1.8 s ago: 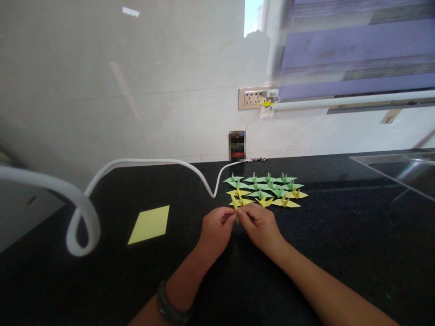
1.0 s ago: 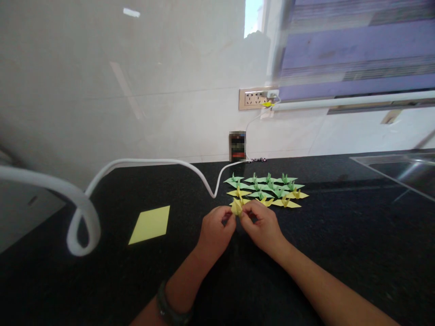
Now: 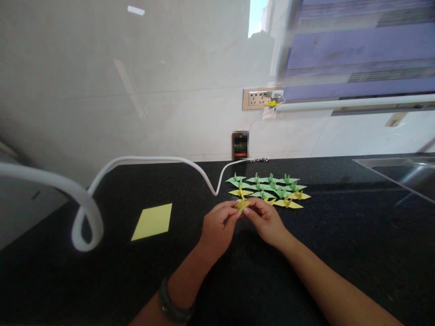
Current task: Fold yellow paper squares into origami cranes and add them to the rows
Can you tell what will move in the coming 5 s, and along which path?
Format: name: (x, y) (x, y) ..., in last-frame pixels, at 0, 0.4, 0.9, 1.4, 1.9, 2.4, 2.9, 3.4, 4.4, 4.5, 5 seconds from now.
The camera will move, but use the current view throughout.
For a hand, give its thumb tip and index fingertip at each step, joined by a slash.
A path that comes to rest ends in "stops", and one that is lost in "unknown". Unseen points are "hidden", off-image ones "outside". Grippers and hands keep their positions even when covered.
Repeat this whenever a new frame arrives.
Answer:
partly folded yellow paper crane: (243, 206) (242, 206) (242, 205) (241, 207) (241, 207) (242, 208) (243, 208) (241, 213) (237, 213) (235, 212) (233, 211)
left hand: (237, 214)/(243, 214) (236, 213)/(240, 212) (236, 213)/(239, 211) (238, 211)/(235, 203) (240, 213)/(238, 210) (240, 213)/(240, 213) (242, 214)/(241, 215) (240, 212)/(240, 217) (238, 211)/(239, 216) (237, 209)/(239, 214) (235, 208)/(234, 216)
right hand: (245, 210)/(243, 211) (245, 210)/(242, 211) (245, 210)/(241, 209) (245, 210)/(243, 210) (244, 210)/(244, 211) (244, 210)/(245, 211) (243, 210)/(247, 212) (242, 213)/(247, 216) (245, 207)/(245, 223) stops

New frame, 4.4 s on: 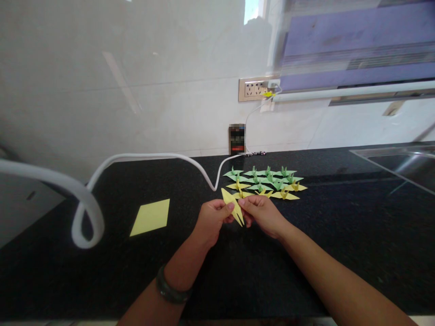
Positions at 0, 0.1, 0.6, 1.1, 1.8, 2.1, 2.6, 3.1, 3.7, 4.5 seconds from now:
partly folded yellow paper crane: (233, 206) (231, 205) (229, 204) (229, 204) (230, 204) (226, 203) (231, 205) (239, 205) (242, 209) (239, 206)
left hand: (234, 204)/(236, 209) (233, 202)/(236, 207) (231, 201)/(230, 209) (232, 200)/(228, 211) (233, 201)/(230, 211) (227, 198)/(224, 208) (235, 203)/(233, 208) (242, 212)/(240, 211) (244, 214)/(244, 214) (242, 210)/(242, 209)
right hand: (241, 200)/(241, 215) (242, 199)/(241, 215) (235, 209)/(239, 218) (234, 209)/(240, 219) (233, 213)/(236, 220) (233, 216)/(237, 221) (237, 206)/(239, 212) (240, 205)/(242, 204) (249, 192)/(248, 206) (240, 208)/(239, 205)

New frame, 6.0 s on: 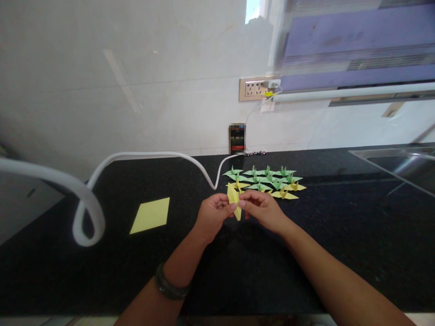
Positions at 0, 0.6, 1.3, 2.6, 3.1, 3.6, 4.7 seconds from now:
partly folded yellow paper crane: (235, 202) (236, 205) (234, 201) (239, 206) (239, 215) (236, 207) (235, 202)
left hand: (237, 206)/(235, 203) (237, 206)/(233, 206) (234, 201)/(236, 193) (239, 207)/(236, 203) (237, 207)/(234, 204) (236, 203)/(237, 204) (239, 206)/(238, 210)

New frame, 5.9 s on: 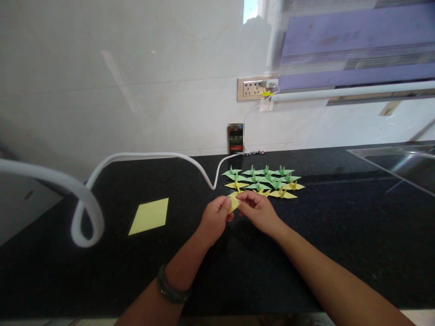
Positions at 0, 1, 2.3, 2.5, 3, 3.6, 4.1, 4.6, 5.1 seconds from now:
left hand: (232, 200)/(235, 207) (231, 204)/(236, 203) (233, 205)/(233, 207) (234, 206)/(233, 208) (233, 202)/(232, 202) (230, 201)/(230, 204) (223, 194)/(226, 202) (229, 198)/(233, 195) (228, 197)/(231, 202)
right hand: (237, 202)/(236, 204) (239, 203)/(232, 194) (237, 202)/(235, 206) (237, 203)/(238, 209) (235, 204)/(235, 210) (232, 204)/(236, 213) (238, 200)/(236, 210) (236, 206)/(234, 199) (235, 208)/(232, 205)

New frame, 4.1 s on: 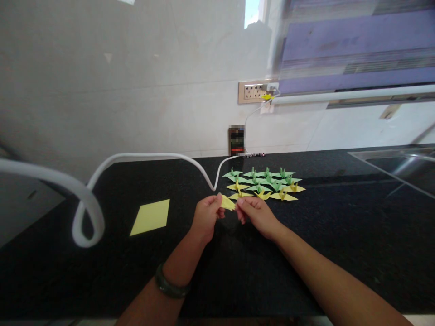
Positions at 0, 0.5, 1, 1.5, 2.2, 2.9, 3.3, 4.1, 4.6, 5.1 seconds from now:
partly folded yellow paper crane: (228, 203) (232, 210) (232, 211) (236, 209) (235, 210) (239, 198) (234, 205) stops
left hand: (223, 195)/(226, 203) (230, 199)/(233, 197) (229, 198)/(232, 203) (236, 206)/(235, 204) (235, 206)/(231, 200) (233, 201)/(236, 205) (235, 206)/(232, 207) (240, 210)/(236, 207) (238, 209)/(237, 211) (235, 210)/(239, 212)
right hand: (239, 201)/(236, 211) (237, 207)/(234, 201) (236, 210)/(232, 207) (238, 204)/(236, 206) (236, 206)/(237, 207) (241, 200)/(239, 207) (239, 203)/(239, 205) (238, 203)/(239, 204) (240, 207)/(237, 206) (242, 210)/(237, 209)

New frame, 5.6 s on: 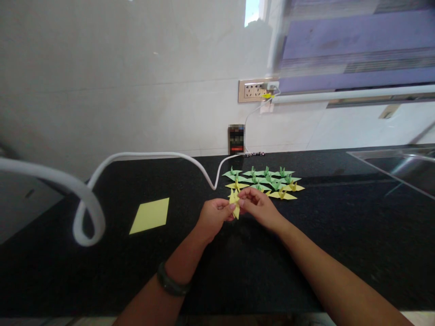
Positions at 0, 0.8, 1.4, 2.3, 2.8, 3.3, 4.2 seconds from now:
right hand: (240, 203)/(238, 197) (239, 204)/(240, 209) (239, 202)/(237, 208) (237, 206)/(233, 209) (238, 204)/(238, 206) (238, 204)/(239, 206) (240, 202)/(243, 209)

